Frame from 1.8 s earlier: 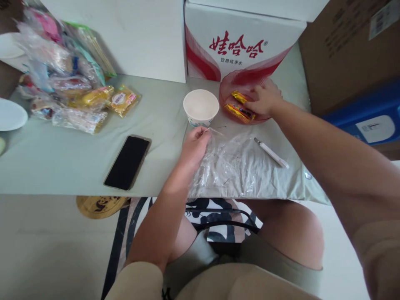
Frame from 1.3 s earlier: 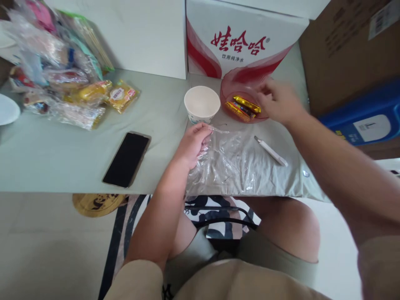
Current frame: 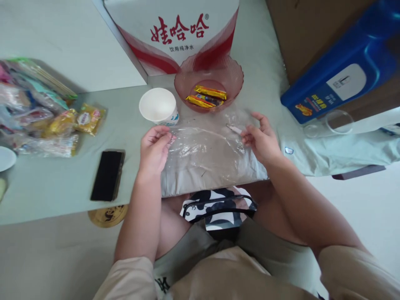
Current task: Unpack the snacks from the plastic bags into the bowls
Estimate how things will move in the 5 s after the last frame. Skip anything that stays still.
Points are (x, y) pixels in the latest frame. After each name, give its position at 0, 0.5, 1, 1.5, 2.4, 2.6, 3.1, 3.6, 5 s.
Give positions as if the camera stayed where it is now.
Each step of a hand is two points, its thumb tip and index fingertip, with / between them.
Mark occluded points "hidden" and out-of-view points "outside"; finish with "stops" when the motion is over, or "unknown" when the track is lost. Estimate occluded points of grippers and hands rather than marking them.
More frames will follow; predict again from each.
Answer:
clear plastic bag: (205, 146) (202, 148) (198, 153) (202, 169) (210, 157) (207, 154) (216, 151) (213, 149) (203, 145)
left hand: (173, 133)/(165, 130) (166, 146)/(162, 138) (159, 151)/(158, 146) (159, 140)/(152, 151) (209, 153)/(216, 148) (208, 148)/(210, 146) (207, 150)/(208, 132) (195, 150)/(200, 152) (198, 143)/(194, 126)
right hand: (242, 125)/(248, 115) (237, 141)/(235, 126) (234, 149)/(231, 144) (255, 154)/(240, 174) (215, 148)/(222, 150) (217, 156)/(216, 150) (226, 146)/(227, 151) (227, 147)/(226, 143) (212, 147)/(215, 122)

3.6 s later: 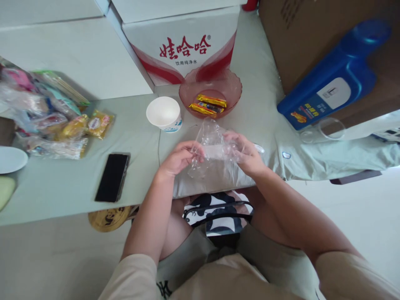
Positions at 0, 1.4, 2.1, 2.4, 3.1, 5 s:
clear plastic bag: (214, 152) (205, 148) (205, 145) (207, 151) (207, 146) hidden
left hand: (197, 153)/(201, 154) (200, 146)/(196, 131) (199, 144)/(196, 139) (189, 142)/(190, 143) (201, 146)/(195, 139) unknown
right hand: (227, 149)/(226, 147) (213, 150)/(216, 127) (215, 143)/(215, 143) (232, 136)/(224, 144) (212, 151)/(219, 151) (107, 141)/(100, 115)

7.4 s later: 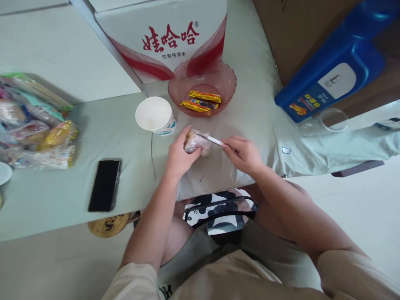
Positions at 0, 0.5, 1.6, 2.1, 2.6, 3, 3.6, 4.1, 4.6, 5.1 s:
white utility knife: (217, 142) (232, 141) (227, 144) stops
yellow snack packet: (197, 142) (196, 149) (201, 143) (208, 140) (205, 135) (195, 84) stops
clear plastic bag: (198, 142) (197, 149) (203, 151) (207, 152) (183, 157) (183, 150) (187, 168) (194, 146) (197, 145) (198, 144)
left hand: (198, 147)/(190, 126) (192, 141)/(188, 139) (194, 149)/(189, 139) (203, 154)/(201, 145) (159, 128)/(158, 143) (164, 132)/(161, 143) (172, 141)/(177, 145) (161, 134)/(155, 134) (167, 137)/(156, 133) (171, 143)/(161, 133)
right hand: (223, 143)/(217, 143) (233, 145)/(230, 136) (223, 154)/(215, 149) (207, 155)/(211, 144) (215, 135)/(217, 148) (213, 114)/(219, 104) (205, 140)/(212, 142) (217, 132)/(226, 119) (229, 124)/(235, 116) (236, 121)/(239, 118)

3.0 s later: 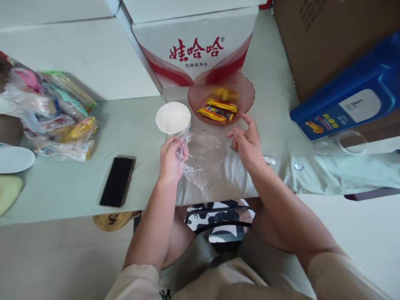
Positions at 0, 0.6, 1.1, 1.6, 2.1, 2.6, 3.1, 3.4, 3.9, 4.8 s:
clear plastic bag: (200, 157) (202, 174) (209, 153) (212, 152) (213, 152) (214, 149) (215, 164) (234, 194) (213, 182) (222, 159)
left hand: (185, 138)/(179, 147) (192, 148)/(194, 151) (179, 138)/(173, 137) (184, 142)/(174, 136) (188, 148)/(179, 137) (186, 149)/(183, 143) (173, 148)/(169, 156) (184, 149)/(179, 157) (182, 144)/(187, 150) (204, 156)/(203, 159)
right hand: (232, 125)/(237, 115) (222, 149)/(227, 151) (234, 142)/(242, 130) (245, 136)/(251, 128) (253, 134)/(255, 131) (247, 150)/(243, 145) (259, 162)/(256, 166) (270, 160)/(253, 165) (221, 190)/(228, 189) (235, 165)/(242, 168)

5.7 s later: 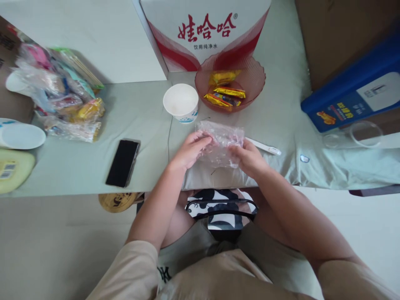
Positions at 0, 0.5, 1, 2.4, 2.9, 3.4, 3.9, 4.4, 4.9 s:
clear plastic bag: (219, 143) (223, 148) (219, 145) (164, 99) hidden hidden hidden hidden hidden
yellow snack in clear bag: (75, 130) (75, 130) (75, 130) (75, 130) (75, 130) (72, 134) (68, 138) (223, 131) (207, 139)
left hand: (214, 137)/(211, 138) (208, 136)/(205, 135) (207, 135)/(203, 133) (169, 106)/(167, 100) unknown
right hand: (227, 145)/(230, 139) (240, 137)/(242, 141) (226, 147)/(233, 141) (236, 134)/(231, 143) (230, 139)/(227, 147) (228, 143)/(228, 149) (227, 145)/(228, 150) (240, 132)/(233, 128) (211, 151)/(212, 131)

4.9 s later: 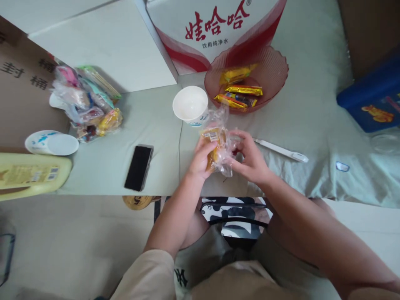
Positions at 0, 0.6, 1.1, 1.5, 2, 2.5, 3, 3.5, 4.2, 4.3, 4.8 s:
white utility knife: (281, 150) (281, 150) (281, 150) (281, 150) (281, 150) (281, 150) (272, 142) (239, 153) (265, 143) stops
yellow snack in clear bag: (217, 146) (223, 141) (240, 152) (234, 153) (223, 145) (216, 138) (213, 141) (224, 143) (231, 152) (230, 152) (227, 155)
left hand: (216, 139)/(216, 125) (227, 160)/(224, 130) (240, 169)/(235, 138) (244, 163)/(231, 137) (229, 149)/(217, 133) (220, 144)/(211, 132) (218, 144)/(205, 126) (226, 148)/(210, 128) (233, 151)/(219, 129) (231, 151)/(216, 129) (205, 137)/(195, 131)
right hand: (222, 158)/(223, 136) (228, 154)/(232, 148) (240, 139)/(241, 124) (235, 151)/(226, 151) (229, 149)/(217, 144) (223, 156)/(212, 142) (274, 145)/(272, 140) (243, 157)/(239, 164) (262, 145)/(258, 134) (253, 154)/(248, 138) (273, 143)/(270, 137)

